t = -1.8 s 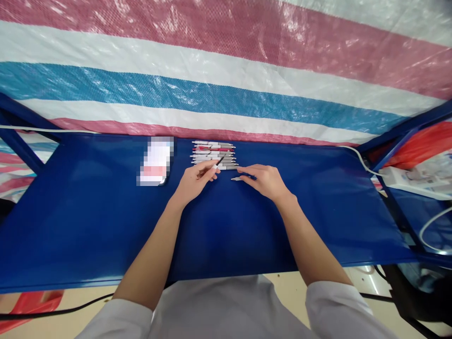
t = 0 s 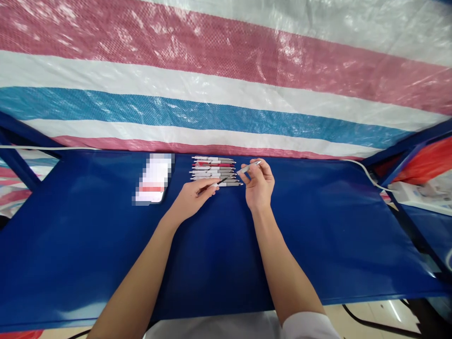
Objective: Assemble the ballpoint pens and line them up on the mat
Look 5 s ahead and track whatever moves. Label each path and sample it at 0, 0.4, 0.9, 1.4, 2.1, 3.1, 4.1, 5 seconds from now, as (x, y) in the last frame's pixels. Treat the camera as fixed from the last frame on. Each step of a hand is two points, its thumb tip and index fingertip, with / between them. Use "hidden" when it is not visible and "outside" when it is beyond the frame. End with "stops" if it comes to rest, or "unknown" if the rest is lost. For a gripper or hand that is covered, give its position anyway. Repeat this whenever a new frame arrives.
white ballpoint pen (barrel with refill): (214, 186) (214, 187) (214, 187) (215, 187) (217, 185) (218, 187) (220, 195) (222, 196)
grey pen grip tip: (246, 168) (244, 170) (243, 170) (241, 171) (230, 177) (228, 180) (230, 186) (230, 185)
left hand: (218, 188)/(220, 181) (219, 188)/(222, 181) (219, 188)/(223, 181) (219, 188)/(223, 182) (221, 188)/(224, 179) (221, 190)/(224, 183) (224, 197)/(228, 196) (225, 196)/(229, 202)
right hand: (252, 165)/(256, 162) (249, 166)/(254, 163) (247, 166)/(253, 164) (245, 166)/(250, 163) (232, 173)/(238, 171) (234, 174)/(233, 170) (233, 178)/(240, 182) (234, 178)/(237, 178)

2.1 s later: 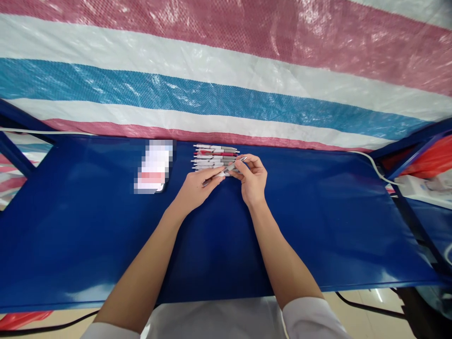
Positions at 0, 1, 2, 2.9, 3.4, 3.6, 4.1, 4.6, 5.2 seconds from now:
white ballpoint pen (barrel with refill): (220, 174) (221, 176) (223, 185) (225, 185) (224, 177) (223, 177) (225, 184) (226, 177) (225, 181)
grey pen grip tip: (234, 166) (232, 168) (234, 175) (234, 174) (234, 171) (232, 170) (234, 173) stops
left hand: (224, 177)/(227, 168) (224, 179)/(227, 172) (227, 186)/(231, 186) (229, 185)/(233, 191) (225, 181)/(226, 176) (226, 181)/(228, 181) (228, 185)/(230, 189) (227, 182)/(227, 177) (229, 184)/(228, 186)
right hand: (237, 162)/(243, 160) (239, 162)/(238, 159) (238, 167)/(244, 171) (239, 166)/(242, 167) (237, 162)/(245, 165) (238, 163)/(239, 159) (238, 167)/(240, 167) (236, 163)/(244, 164) (238, 166)/(241, 166)

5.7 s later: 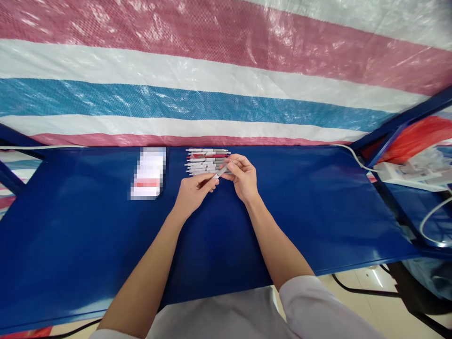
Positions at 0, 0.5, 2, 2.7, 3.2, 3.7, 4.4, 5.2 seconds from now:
white ballpoint pen (barrel with refill): (216, 176) (216, 175) (220, 179) (205, 168) (231, 174) (256, 175) stops
left hand: (217, 180)/(219, 178) (217, 180)/(217, 176) (221, 183)/(223, 179) (209, 168)/(206, 165) (221, 179)/(224, 173) (228, 208)/(232, 196) (227, 215)/(234, 197) (227, 214)/(233, 196)
right hand: (228, 164)/(230, 159) (224, 165)/(230, 167) (230, 166)/(231, 163) (236, 168)/(232, 164) (246, 172)/(243, 169) (283, 164)/(271, 171) (278, 167)/(270, 176) (280, 169)/(273, 176)

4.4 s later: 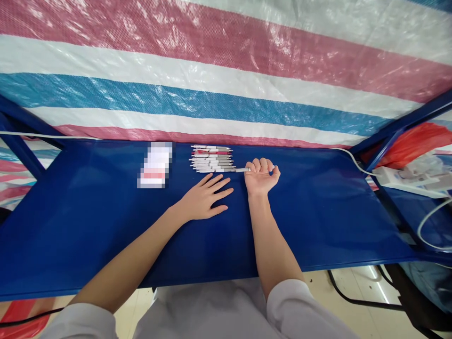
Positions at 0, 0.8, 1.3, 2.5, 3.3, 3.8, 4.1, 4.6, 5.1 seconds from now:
white ballpoint pen (barrel with refill): (253, 169) (253, 169) (252, 168) (252, 171) (254, 170) (252, 173) (250, 172) (244, 173) (248, 178)
left hand: (226, 207)/(233, 191) (226, 206)/(233, 190) (226, 207)/(233, 191) (226, 206)/(233, 190) (225, 203)/(231, 187) (235, 178)/(236, 175) (234, 178)/(234, 176) (227, 177)/(225, 176) (230, 184)/(231, 173)
right hand: (276, 164)/(269, 172) (279, 165)/(272, 172) (281, 165)/(271, 172) (278, 166)/(270, 175) (287, 164)/(271, 172) (281, 162)/(267, 174) (278, 159)/(264, 167) (241, 178)/(234, 170) (245, 179)/(237, 177)

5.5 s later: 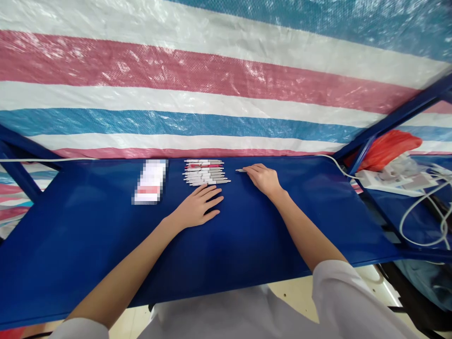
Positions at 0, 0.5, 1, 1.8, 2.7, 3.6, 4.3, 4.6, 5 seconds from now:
white ballpoint pen (barrel with refill): (253, 169) (255, 162) (258, 160) stops
white ballpoint pen with grey grip: (210, 183) (210, 183) (210, 183) (210, 183) (210, 183) (213, 185) (216, 186) (217, 190) (217, 191)
left hand: (219, 211)/(224, 199) (219, 211)/(226, 199) (219, 212)/(226, 199) (220, 212)/(226, 200) (209, 195)/(213, 187) (211, 188)/(215, 185) (217, 196)/(218, 190) (220, 194)/(220, 196) (219, 193)/(220, 196)
right hand: (249, 171)/(243, 169) (252, 162)/(247, 161) (255, 161)/(251, 160) (248, 170)/(244, 165) (218, 206)/(215, 196) (222, 200)/(217, 192) (225, 172)/(227, 172) stops

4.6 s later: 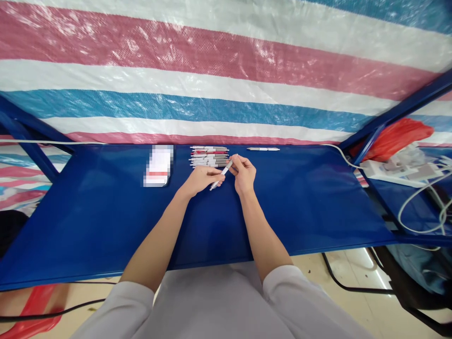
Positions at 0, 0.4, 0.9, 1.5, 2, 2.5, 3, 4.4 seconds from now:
left hand: (225, 178)/(225, 180) (224, 177)/(224, 180) (225, 174)/(226, 175) (225, 175)/(225, 172) (226, 177)/(225, 173) (224, 177)/(225, 174) (223, 175)/(226, 178) (223, 174)/(223, 171)

